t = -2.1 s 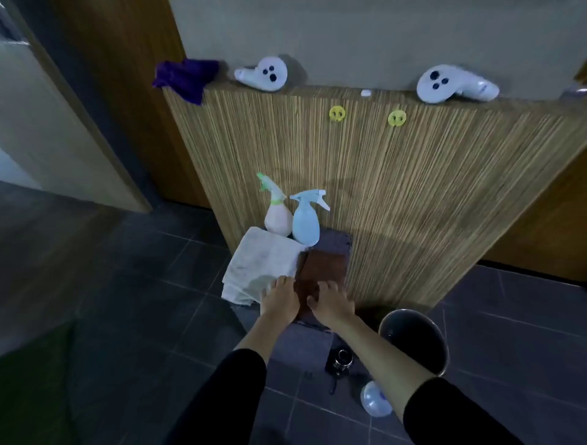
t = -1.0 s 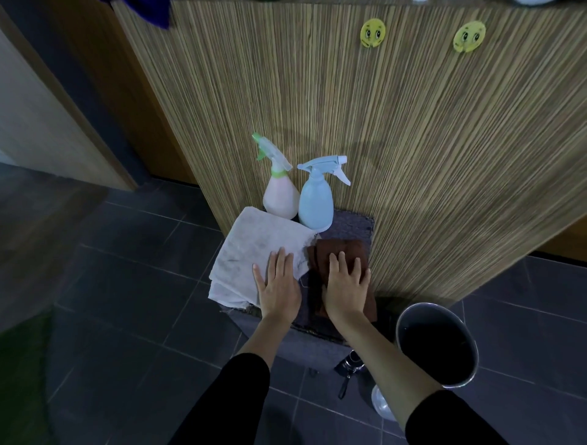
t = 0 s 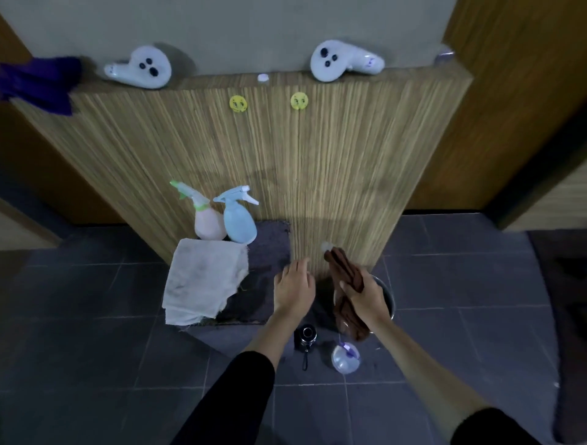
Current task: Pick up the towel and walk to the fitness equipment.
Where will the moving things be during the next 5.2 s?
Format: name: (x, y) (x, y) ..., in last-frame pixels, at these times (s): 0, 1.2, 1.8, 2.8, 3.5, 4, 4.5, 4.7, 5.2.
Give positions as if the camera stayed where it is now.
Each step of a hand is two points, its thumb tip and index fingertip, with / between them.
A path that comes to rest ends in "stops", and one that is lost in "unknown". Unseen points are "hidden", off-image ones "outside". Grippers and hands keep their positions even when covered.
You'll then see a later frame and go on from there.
brown towel: (347, 290) outside outside hidden hidden hidden hidden hidden hidden
left hand: (306, 271)/(306, 255) outside outside outside unknown
right hand: (344, 283)/(345, 266) outside outside unknown

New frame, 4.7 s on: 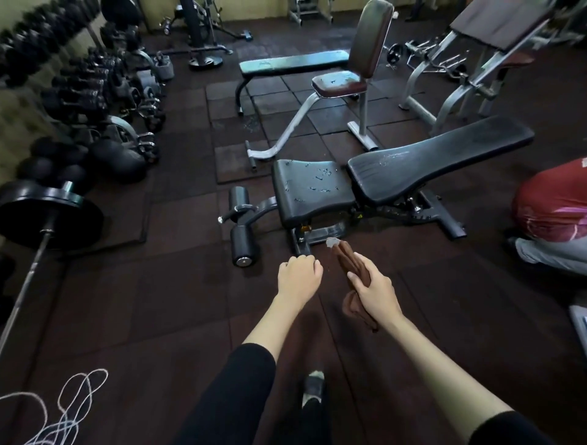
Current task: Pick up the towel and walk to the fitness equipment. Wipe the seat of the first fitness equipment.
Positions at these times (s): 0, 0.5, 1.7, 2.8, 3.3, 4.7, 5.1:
brown towel: (355, 281) (355, 194) (308, 199) (300, 192) (299, 193) (286, 181) (297, 189)
left hand: (314, 261)/(309, 269) (323, 192)/(319, 200) (297, 208)/(289, 208) (290, 210)/(283, 209) (291, 209)/(283, 208) (293, 203)/(283, 204) (293, 201)/(283, 204)
right hand: (351, 276)/(353, 254) (353, 192)/(352, 178) (303, 209)/(295, 201) (293, 199)/(287, 195) (296, 200)/(288, 197) (282, 186)/(276, 188) (297, 195)/(288, 195)

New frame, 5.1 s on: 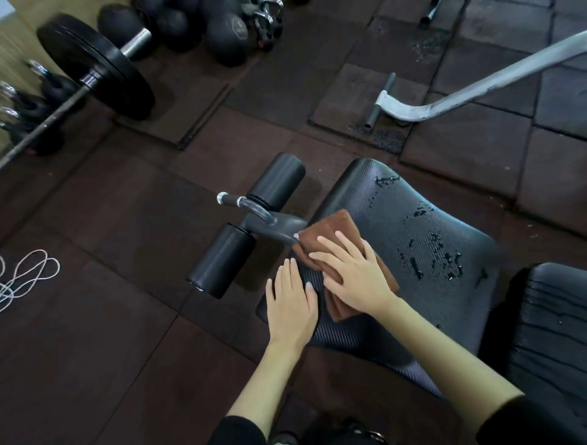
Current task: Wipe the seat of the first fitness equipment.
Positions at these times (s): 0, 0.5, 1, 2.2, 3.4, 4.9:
brown towel: (343, 261) (405, 205) (367, 208) (485, 277) (431, 250) (454, 353)
left hand: (306, 286)/(292, 268) (346, 238)/(333, 219) (345, 238)/(330, 217) (401, 237)/(395, 216) (377, 239)/(373, 219) (365, 305)/(365, 277)
right hand: (326, 278)/(315, 259) (384, 211)/(385, 189) (350, 217)/(340, 201) (474, 273)/(493, 255) (413, 261)/(413, 241) (423, 343)/(436, 329)

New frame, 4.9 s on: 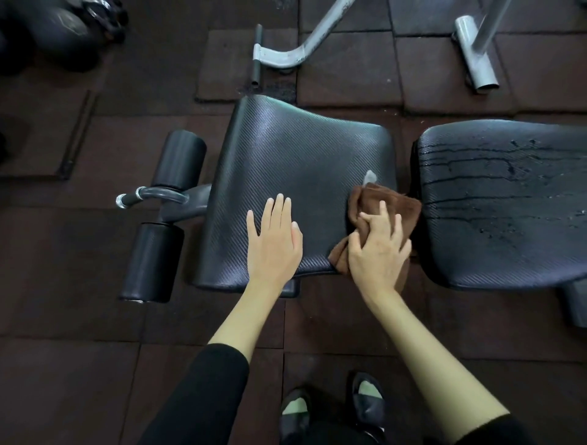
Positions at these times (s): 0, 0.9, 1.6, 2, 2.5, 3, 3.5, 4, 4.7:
brown towel: (380, 229) (369, 190) (372, 219) (439, 239) (549, 238) (531, 234) (516, 209) (478, 224) (460, 211)
left hand: (291, 225)/(283, 202) (303, 211)/(291, 187) (322, 211)/(310, 190) (373, 226)/(361, 203) (404, 236)/(391, 215) (460, 265)/(436, 240) (459, 261)/(428, 240) (448, 259)/(419, 243) (454, 254)/(420, 237)
right hand: (353, 234)/(359, 218) (356, 199)/(351, 171) (359, 234)/(348, 209) (432, 247)/(420, 217) (510, 241)/(526, 211) (510, 250)/(500, 219) (490, 224)/(475, 195) (478, 246)/(442, 237) (460, 230)/(428, 221)

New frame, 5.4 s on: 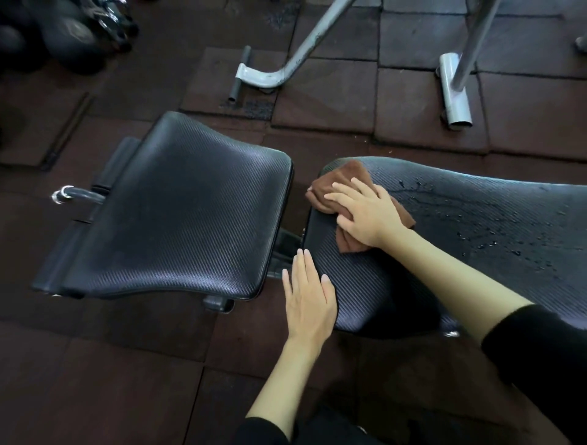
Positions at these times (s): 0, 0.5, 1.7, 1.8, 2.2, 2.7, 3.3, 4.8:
brown towel: (356, 204) (488, 208) (513, 246) (504, 262) (395, 278) outside (515, 276) outside
left hand: (324, 277)/(305, 249) (349, 253)/(338, 227) (343, 259)/(340, 232) (341, 261)/(338, 233) (334, 262)/(335, 238) (423, 286)/(418, 257) (442, 292)/(434, 260) outside
right hand: (340, 216)/(330, 194) (457, 202)/(473, 179) (475, 245)/(485, 217) (465, 257)/(478, 228) (372, 294)/(371, 266) (583, 281)/outside (478, 289)/(471, 270) outside

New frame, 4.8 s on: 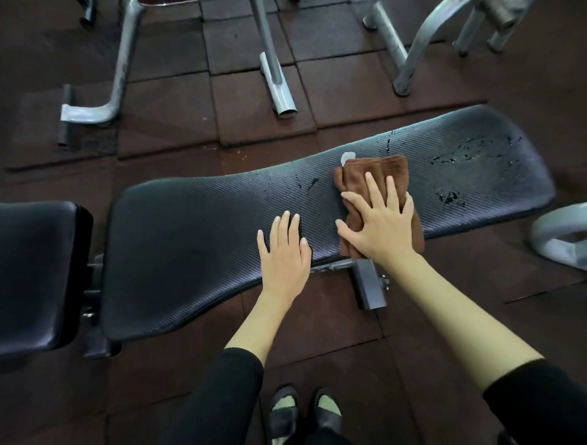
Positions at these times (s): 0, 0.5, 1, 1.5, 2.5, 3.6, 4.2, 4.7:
brown towel: (377, 202) (393, 196) (528, 160) (508, 164) (472, 132) (367, 157) (327, 178) (276, 180)
left hand: (300, 240)/(293, 219) (360, 224)/(352, 202) (407, 217)/(391, 195) (405, 216)/(386, 194) (349, 219)/(330, 203) (268, 235)/(251, 219) (241, 248)/(224, 233) (221, 255)/(205, 241)
right hand: (340, 222)/(346, 195) (370, 224)/(367, 201) (488, 174)/(492, 153) (488, 185)/(474, 169) (439, 142)/(442, 125) (338, 169)/(343, 154) (305, 196)/(307, 180) (253, 193)/(260, 178)

